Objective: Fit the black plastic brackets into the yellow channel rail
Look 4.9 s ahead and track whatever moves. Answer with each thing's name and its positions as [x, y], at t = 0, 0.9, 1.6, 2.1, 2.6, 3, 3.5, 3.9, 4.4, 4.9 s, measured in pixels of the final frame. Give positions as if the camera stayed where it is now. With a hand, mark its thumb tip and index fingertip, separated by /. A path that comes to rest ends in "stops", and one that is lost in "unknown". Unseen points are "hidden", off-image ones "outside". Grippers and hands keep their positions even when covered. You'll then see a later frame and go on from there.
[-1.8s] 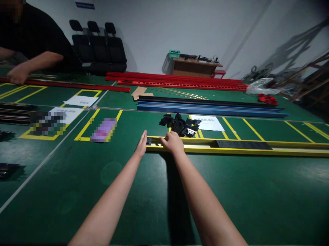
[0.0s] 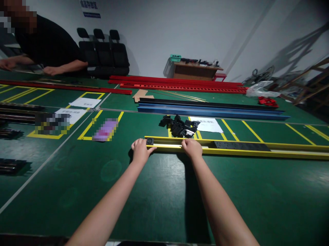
small black plastic bracket: [150, 141] [152, 142] [152, 139] [152, 140] [152, 140] [153, 139] [154, 138] [154, 139] [155, 139] [157, 140]
left hand: [156, 148]/[149, 141] [145, 140]/[148, 135] stops
right hand: [184, 141]/[185, 145] [169, 140]/[171, 141] [148, 141]/[155, 138] [148, 140]/[155, 137] [149, 140]/[155, 137] [151, 139]/[155, 137] [150, 139]/[156, 136] [152, 138]/[156, 136] [155, 138]/[158, 134] [155, 139]/[158, 133]

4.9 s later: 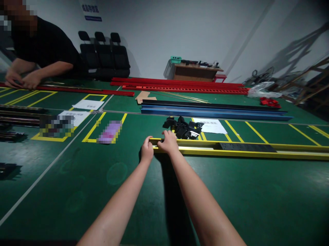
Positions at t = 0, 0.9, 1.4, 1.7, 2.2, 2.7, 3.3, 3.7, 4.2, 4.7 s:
small black plastic bracket: [162, 141] [166, 141] [166, 142] [167, 142] stops
right hand: [160, 141]/[163, 135] [163, 142]/[167, 137] [162, 143]/[169, 138] [163, 143]/[169, 139] [163, 143]/[171, 141] stops

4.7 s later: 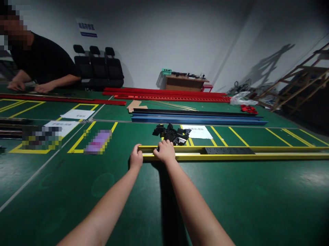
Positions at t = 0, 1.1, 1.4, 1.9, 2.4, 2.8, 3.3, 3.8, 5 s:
right hand: [154, 149]/[160, 147] [154, 151]/[161, 147] [157, 150]/[163, 148] [157, 149]/[163, 149] [157, 148]/[163, 149] [160, 148]/[163, 149] [161, 148]/[163, 148] [162, 148]/[163, 148] [163, 149]/[163, 149]

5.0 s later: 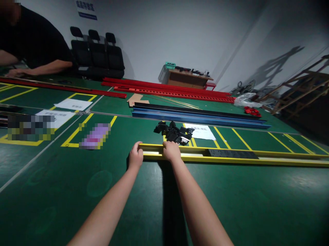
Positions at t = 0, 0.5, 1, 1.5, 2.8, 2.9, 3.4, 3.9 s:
small black plastic bracket: hidden [170, 149] [171, 149] [172, 149] [173, 148] [174, 149] [176, 149] [177, 149]
right hand: [166, 148]/[164, 147] [166, 149]/[172, 147] [166, 148]/[172, 148] [167, 148]/[172, 148] [172, 148]/[173, 141] [173, 149]/[173, 142] [173, 149]/[177, 145] [176, 148]/[177, 146]

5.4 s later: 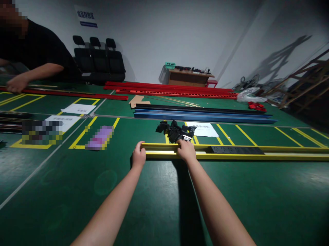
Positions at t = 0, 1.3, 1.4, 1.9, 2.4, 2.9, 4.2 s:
small black plastic bracket: [180, 148] [186, 148] [186, 148] [189, 148] [190, 147] [192, 147] [208, 149]
right hand: [180, 148]/[177, 143] [184, 147]/[184, 141] [185, 147]/[184, 141] [187, 148]/[185, 142] [189, 148]/[185, 142] [190, 148]/[188, 142] [208, 152]/[205, 147]

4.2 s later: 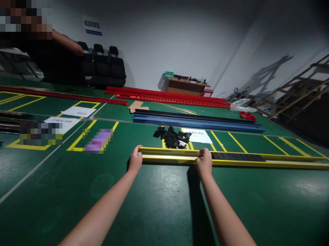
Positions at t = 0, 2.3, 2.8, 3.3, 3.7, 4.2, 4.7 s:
small black plastic bracket: hidden [137, 146] [137, 152] stops
left hand: [139, 153]/[142, 147] [134, 142]/[136, 144] [136, 147]/[137, 149] [136, 148]/[138, 152] [138, 148]/[139, 152] [138, 152]/[135, 147] [144, 155]/[136, 147]
right hand: [201, 157]/[199, 153] [165, 146]/[165, 149] [161, 147]/[164, 150] [157, 149]/[162, 150] stops

